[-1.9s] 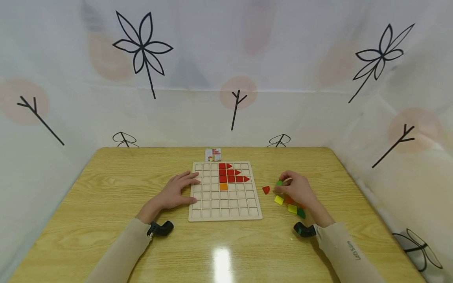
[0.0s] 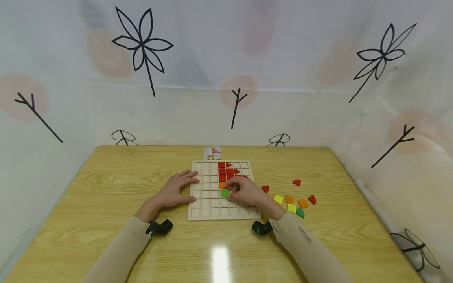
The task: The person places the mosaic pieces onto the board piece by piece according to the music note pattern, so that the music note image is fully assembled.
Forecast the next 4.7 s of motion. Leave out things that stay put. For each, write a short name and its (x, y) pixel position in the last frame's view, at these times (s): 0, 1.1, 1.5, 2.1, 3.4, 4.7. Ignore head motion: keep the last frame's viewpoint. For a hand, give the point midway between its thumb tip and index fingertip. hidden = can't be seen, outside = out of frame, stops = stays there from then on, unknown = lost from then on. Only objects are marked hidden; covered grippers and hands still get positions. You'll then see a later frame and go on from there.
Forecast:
orange square tile: (289, 199) (289, 199) (289, 199) (289, 199) (289, 197) (261, 188)
right hand: (232, 195) (232, 195) (239, 189) (276, 182) (292, 196) (268, 189)

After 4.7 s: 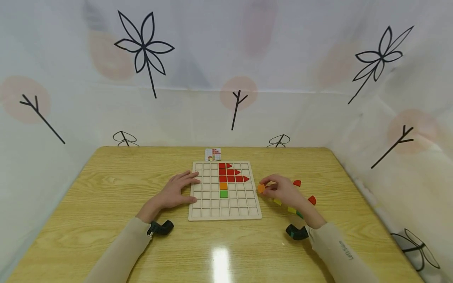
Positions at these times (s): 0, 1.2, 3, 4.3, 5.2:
orange square tile: (261, 189) (227, 202) stops
right hand: (269, 189) (234, 204) (231, 204) (271, 184) (272, 188)

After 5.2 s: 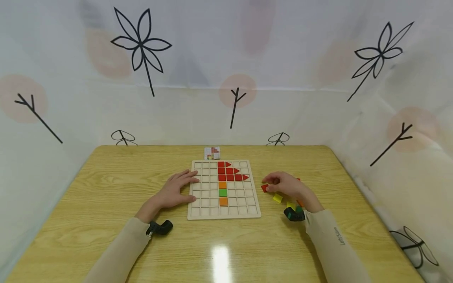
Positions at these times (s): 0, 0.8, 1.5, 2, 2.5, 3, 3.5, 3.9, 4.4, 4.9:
red quarter-circle tile: (265, 188) (263, 187) (262, 184) (255, 184) (242, 193) (230, 205) (225, 211) stops
right hand: (271, 186) (272, 188) (269, 183) (264, 184) (250, 193) (238, 205) (233, 210) stops

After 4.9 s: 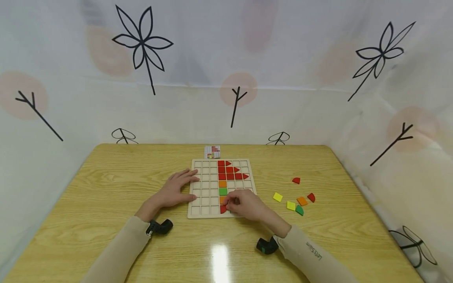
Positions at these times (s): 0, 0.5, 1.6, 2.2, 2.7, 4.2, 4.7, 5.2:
yellow square tile: (277, 197) (277, 197) (277, 196) (277, 196) (276, 195) (275, 189) (261, 190) (244, 197)
right hand: (232, 207) (243, 200) (283, 196) (282, 196) (283, 197) (282, 188) (270, 191) (252, 199)

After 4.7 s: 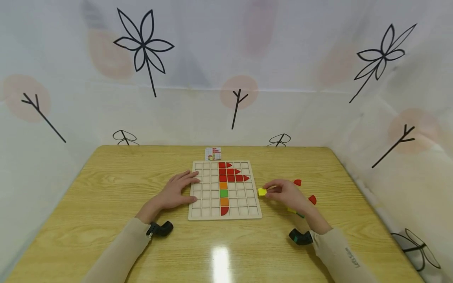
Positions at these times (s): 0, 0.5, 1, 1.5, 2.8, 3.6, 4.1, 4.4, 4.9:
yellow square tile: (262, 192) (244, 199) (227, 208) (221, 211) (215, 211) stops
yellow square tile: (292, 210) (292, 210) (292, 210) (292, 210) (292, 210) (292, 210) (292, 210) (292, 208) (284, 201)
right hand: (271, 193) (253, 201) (235, 209) (227, 213) (223, 213) (256, 196) (292, 195) (295, 203) (289, 202)

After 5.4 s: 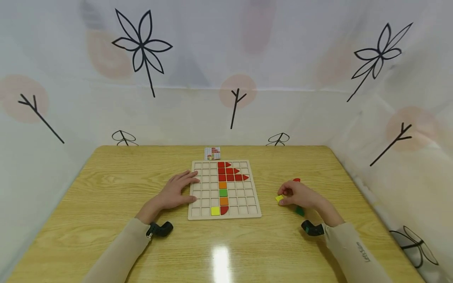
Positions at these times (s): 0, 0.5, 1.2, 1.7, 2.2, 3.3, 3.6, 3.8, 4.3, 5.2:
yellow square tile: (280, 199) (282, 199) (278, 195) (266, 191) (248, 195) (218, 201) stops
right hand: (286, 200) (287, 201) (285, 194) (274, 193) (256, 198) (224, 203) stops

